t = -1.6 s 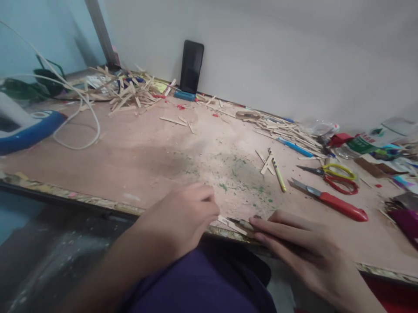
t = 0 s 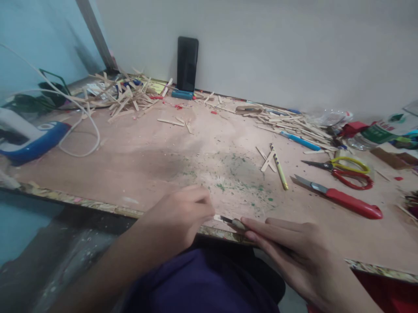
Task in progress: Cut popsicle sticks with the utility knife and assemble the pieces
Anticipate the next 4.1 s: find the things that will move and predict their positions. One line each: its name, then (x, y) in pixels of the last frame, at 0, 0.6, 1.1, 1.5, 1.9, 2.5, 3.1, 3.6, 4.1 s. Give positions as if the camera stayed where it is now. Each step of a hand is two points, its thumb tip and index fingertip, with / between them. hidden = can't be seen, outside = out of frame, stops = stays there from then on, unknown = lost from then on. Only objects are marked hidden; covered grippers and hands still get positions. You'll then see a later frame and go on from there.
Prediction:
craft knife with pale handle: (238, 225) (241, 221) (240, 222) (240, 219) (240, 220) (241, 220) (248, 208) (253, 220) (242, 218)
notched popsicle stick: (221, 219) (221, 217) (222, 217) (222, 216) (221, 216) (221, 214) (225, 201) (221, 208) (218, 210)
left hand: (205, 211)/(213, 228) (203, 210)/(212, 223) (204, 209)/(212, 223) (199, 211)/(214, 222) (199, 209)/(212, 227) (200, 208)/(208, 224) (200, 194)/(225, 199) (207, 197)/(206, 207) (195, 201)/(204, 216)
right hand: (251, 230)/(235, 225) (252, 222)/(234, 226) (250, 221)/(233, 221) (252, 219)/(235, 222) (246, 223)/(229, 217) (247, 225)/(231, 216) (256, 211)/(241, 213) (269, 222)/(252, 230) (255, 220)/(239, 223)

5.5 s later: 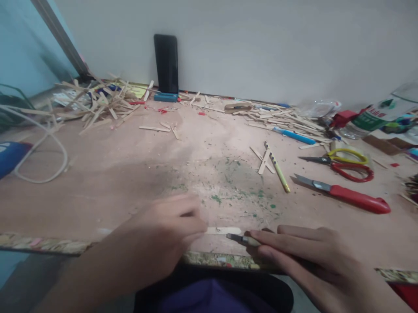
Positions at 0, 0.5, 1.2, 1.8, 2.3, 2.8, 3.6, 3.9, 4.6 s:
craft knife with pale handle: (251, 242) (251, 228) (268, 229) (270, 227) (253, 224) (246, 234) (236, 237) (233, 238) (229, 238)
notched popsicle stick: (218, 230) (212, 228) (219, 214) (218, 213) (215, 215) (219, 234) (212, 234) stops
left hand: (191, 225)/(193, 248) (208, 227)/(232, 222) (202, 219)/(202, 231) unknown
right hand: (263, 245)/(237, 237) (267, 233)/(242, 228) (286, 234)/(259, 230) (283, 232)/(261, 232) (271, 231)/(247, 226) (259, 235)/(237, 231) (247, 241)/(225, 238) (241, 237)/(230, 253) (242, 242)/(221, 245)

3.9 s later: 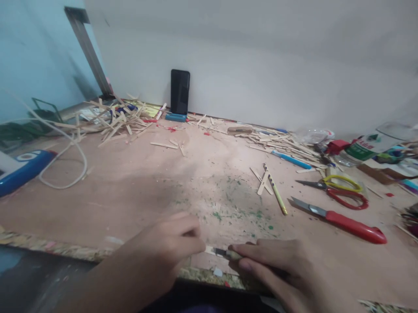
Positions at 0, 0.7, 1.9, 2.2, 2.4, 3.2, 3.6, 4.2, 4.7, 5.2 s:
right hand: (241, 255)/(231, 271) (242, 261)/(222, 262) (242, 260)/(220, 256) (243, 260)/(222, 262) (243, 261)/(220, 254) (242, 260)/(222, 259) (245, 262)/(222, 254) (242, 259)/(222, 255) (242, 259)/(224, 258) (241, 258)/(221, 253)

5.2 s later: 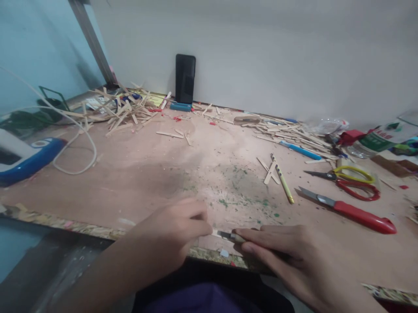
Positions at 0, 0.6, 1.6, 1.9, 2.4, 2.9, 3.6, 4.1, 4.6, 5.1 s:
craft knife with pale handle: (238, 238) (243, 235) (251, 229) (251, 234) (245, 239) (241, 242) (241, 244) (238, 245) (243, 250) (238, 244)
notched popsicle stick: (217, 233) (220, 234) (225, 235) (224, 235) (222, 237) stops
left hand: (193, 226)/(203, 246) (192, 226)/(208, 243) (205, 224)/(205, 237) (204, 225)/(207, 240) (203, 226)/(209, 244) (196, 228)/(212, 242) (195, 234)/(204, 253) (191, 236)/(201, 256) (199, 230)/(200, 253) (194, 234)/(202, 254)
right hand: (245, 240)/(226, 235) (253, 239)/(234, 239) (261, 236)/(245, 226) (262, 240)/(243, 232) (259, 241)/(236, 234) (254, 245)/(237, 240) (252, 248)/(239, 244) (247, 248)/(233, 243) (256, 253)/(236, 245) (246, 241)/(235, 244)

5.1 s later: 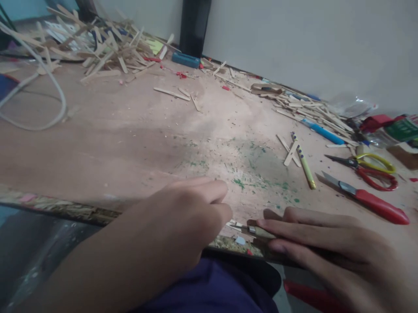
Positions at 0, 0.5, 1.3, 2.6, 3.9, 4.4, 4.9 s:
craft knife with pale handle: (261, 232) (257, 236) (258, 235) hidden (256, 229) stops
left hand: (200, 217)/(211, 240) (201, 218)/(210, 243) (195, 216)/(207, 243) (202, 216)/(207, 242) (205, 214)/(207, 241) (204, 215)/(205, 242) (208, 212)/(203, 238)
right hand: (280, 233)/(252, 230) (287, 248)/(257, 232) (280, 246)/(253, 230) unknown

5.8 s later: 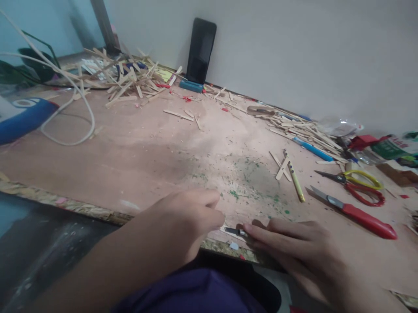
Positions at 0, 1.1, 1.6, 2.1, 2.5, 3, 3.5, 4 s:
craft knife with pale handle: (246, 234) (247, 232) (248, 229) (242, 226) (242, 224) (243, 225) (245, 226) (248, 221)
notched popsicle stick: (227, 229) (228, 225) (233, 218) (228, 213) (225, 210) (222, 214) stops
left hand: (207, 217)/(207, 240) (206, 218)/(209, 237) (221, 267)/(224, 236) unknown
right hand: (262, 241)/(237, 230) (261, 240)/(239, 229) (262, 236)/(243, 231) (257, 237)/(237, 221) (256, 230)/(234, 227) (256, 228)/(242, 236) (260, 229)/(235, 224) (261, 226)/(236, 218)

